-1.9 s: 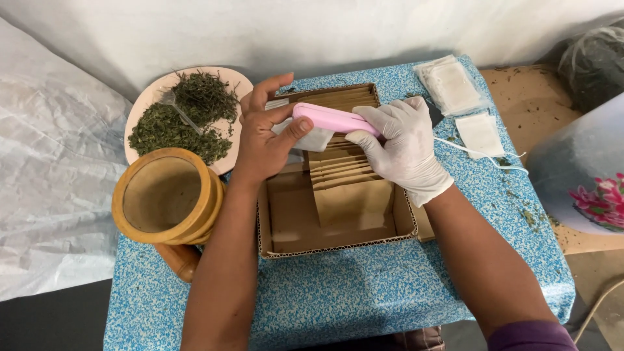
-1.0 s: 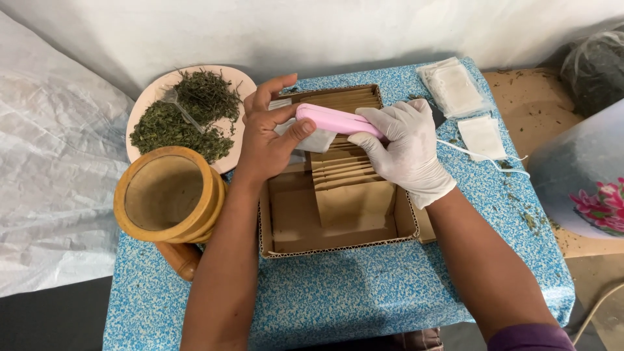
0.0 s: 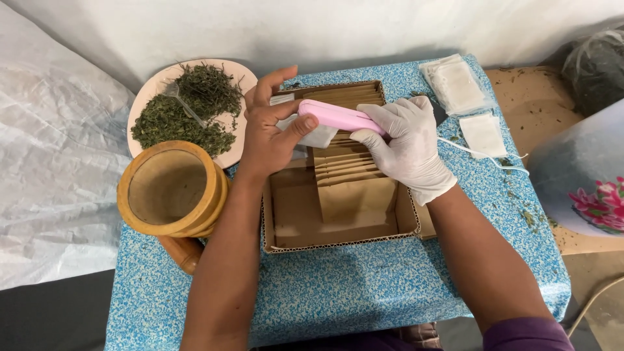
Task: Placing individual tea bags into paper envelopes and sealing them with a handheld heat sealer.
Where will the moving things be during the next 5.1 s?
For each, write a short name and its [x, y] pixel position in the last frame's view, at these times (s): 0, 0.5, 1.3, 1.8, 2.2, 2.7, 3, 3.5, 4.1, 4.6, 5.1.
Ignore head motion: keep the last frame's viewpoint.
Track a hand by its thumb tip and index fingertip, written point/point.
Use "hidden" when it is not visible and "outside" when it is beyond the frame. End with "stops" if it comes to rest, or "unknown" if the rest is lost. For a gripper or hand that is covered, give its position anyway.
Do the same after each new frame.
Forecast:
pink handheld heat sealer: [353, 120] [353, 120] [353, 120] [354, 119] [352, 116] [349, 109] [347, 112] [348, 115] [348, 117] [348, 115] [342, 109]
white filled tea bag: [319, 136] [319, 136] [318, 136] [319, 136] [318, 134] [317, 124] [317, 128] [316, 132] [316, 132] [314, 131] [309, 125]
left hand: [319, 118]/[319, 104] [318, 119]/[320, 107] [317, 119]/[319, 106] [317, 118]/[318, 104] [315, 111]/[318, 99] [312, 109]/[316, 99] [313, 107]/[315, 101] [316, 113]/[316, 106] [317, 115]/[314, 108] [314, 113]/[313, 106] [305, 105]/[308, 98]
right hand: [351, 135]/[357, 109] [348, 136]/[357, 109] [349, 135]/[356, 106] [350, 135]/[355, 107] [349, 128]/[357, 106] [348, 121]/[354, 101] [349, 120]/[353, 106] [346, 129]/[351, 106] [346, 131]/[351, 107] [345, 128]/[350, 103] [339, 123]/[343, 101]

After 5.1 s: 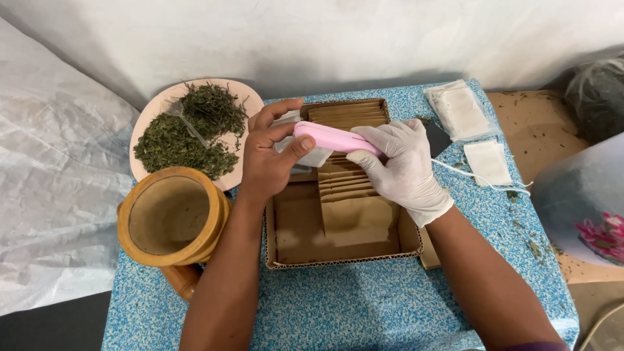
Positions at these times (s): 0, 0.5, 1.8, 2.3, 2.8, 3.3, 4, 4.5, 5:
pink handheld heat sealer: [349, 141] [342, 146] [379, 149] [394, 131] [503, 175] [539, 211] [544, 210] [551, 203] [536, 266]
white filled tea bag: [315, 155] [316, 157] [341, 166] [347, 163] stops
brown paper envelope: [429, 250] [429, 250] [429, 250] [429, 250] [429, 250] [429, 250] [429, 250] [429, 250] [432, 234]
left hand: [312, 138]/[315, 129] [316, 144]/[316, 132] [310, 165]/[318, 116] [326, 160]/[321, 113] [422, 175]/[423, 136] [432, 211]/[438, 170] [465, 219]/[476, 188] [442, 212]/[445, 177] [436, 189]/[437, 180]
right hand: [345, 156]/[350, 133] [348, 160]/[352, 135] [378, 152]/[379, 144] [381, 148]/[396, 109] [440, 188]/[455, 158] [470, 221]/[501, 197] [468, 222]/[502, 204] [467, 219]/[481, 203] [442, 224]/[454, 210]

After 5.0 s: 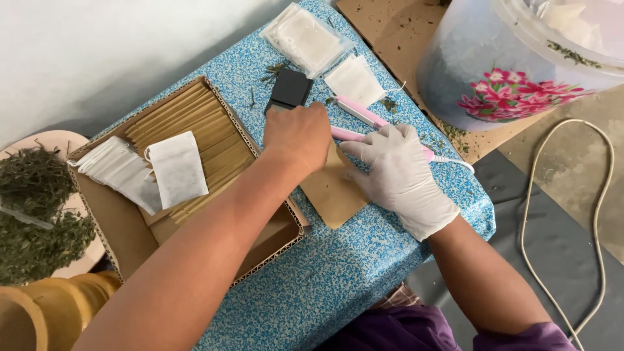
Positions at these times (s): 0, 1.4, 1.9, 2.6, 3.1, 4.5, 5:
brown paper envelope: [332, 187] [60, 201] [60, 194] [65, 172] [72, 170] [33, 168] [72, 192]
left hand: [316, 139]/[315, 128] [104, 200]/[18, 174] [177, 185]/[64, 126] [159, 176]/[48, 133] [166, 173]/[51, 137] [153, 187]/[17, 152] [112, 189]/[26, 161]
right hand: [341, 170]/[343, 151] [168, 156]/[121, 119] [135, 166]/[89, 121] [128, 133]/[97, 101] [134, 139]/[106, 98] [122, 109]/[94, 82] [120, 112]/[100, 95]

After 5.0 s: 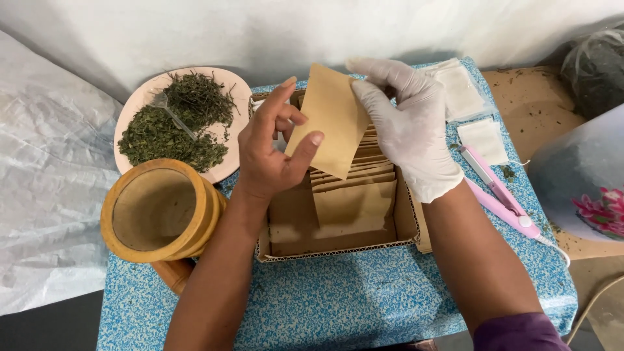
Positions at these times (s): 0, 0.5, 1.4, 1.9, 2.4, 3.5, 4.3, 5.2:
brown paper envelope: [330, 120] [331, 107] [323, 116] [319, 121] [313, 120] [306, 119] [304, 113] [316, 116]
left hand: [315, 131]/[290, 86] [312, 126]/[317, 114] [351, 159]/[326, 87] [348, 150]/[310, 83] [338, 142]/[337, 108] [334, 142]/[328, 103] [330, 140]/[290, 82] [339, 145]/[300, 82]
right hand: [355, 82]/[351, 65] [361, 75]/[390, 26] [338, 112]/[339, 61] [336, 116]/[338, 67] [340, 119]/[334, 72] [332, 126]/[326, 64] [320, 137]/[324, 65] [322, 133]/[332, 45]

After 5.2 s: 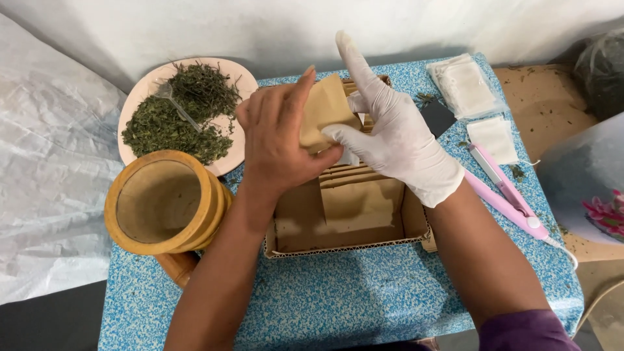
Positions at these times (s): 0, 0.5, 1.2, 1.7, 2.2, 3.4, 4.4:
brown paper envelope: [325, 112] [328, 109] [324, 109] [323, 111] [321, 115] [315, 121] [317, 122]
left hand: [347, 142]/[309, 77] [341, 138]/[300, 70] [339, 139]/[298, 72] [348, 140]/[296, 65] [334, 149]/[304, 73] [339, 147]/[304, 73] [344, 148]/[316, 83]
right hand: [331, 129]/[343, 39] [334, 119]/[373, 23] [340, 118]/[362, 28] [336, 114]/[353, 32] [351, 112]/[368, 17] [329, 133]/[334, 53] [354, 132]/[348, 32]

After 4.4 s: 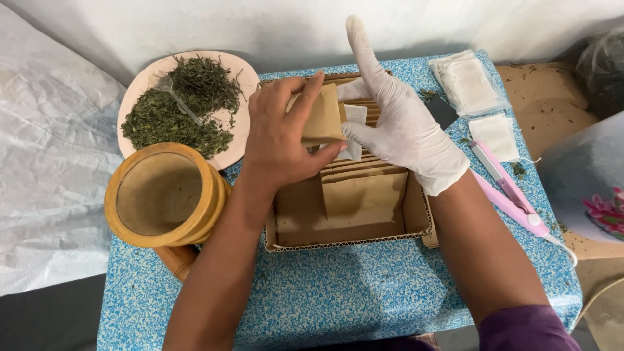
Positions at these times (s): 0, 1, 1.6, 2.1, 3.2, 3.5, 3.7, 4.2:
white filled tea bag: [349, 131] [349, 131] [349, 131] [345, 132] [362, 69] [351, 86] [348, 91] [338, 87]
left hand: [346, 142]/[320, 75] [345, 154]/[324, 75] [341, 149]/[306, 72] [343, 162]/[310, 73] [342, 148]/[308, 77] [344, 150]/[308, 76] [344, 153]/[310, 76] [345, 156]/[309, 74]
right hand: [358, 126]/[354, 22] [352, 122]/[344, 34] [349, 112]/[353, 63] [356, 111]/[344, 81] [376, 74]/[386, 28] [368, 81]/[371, 42] [360, 85]/[361, 48] [356, 97]/[354, 50]

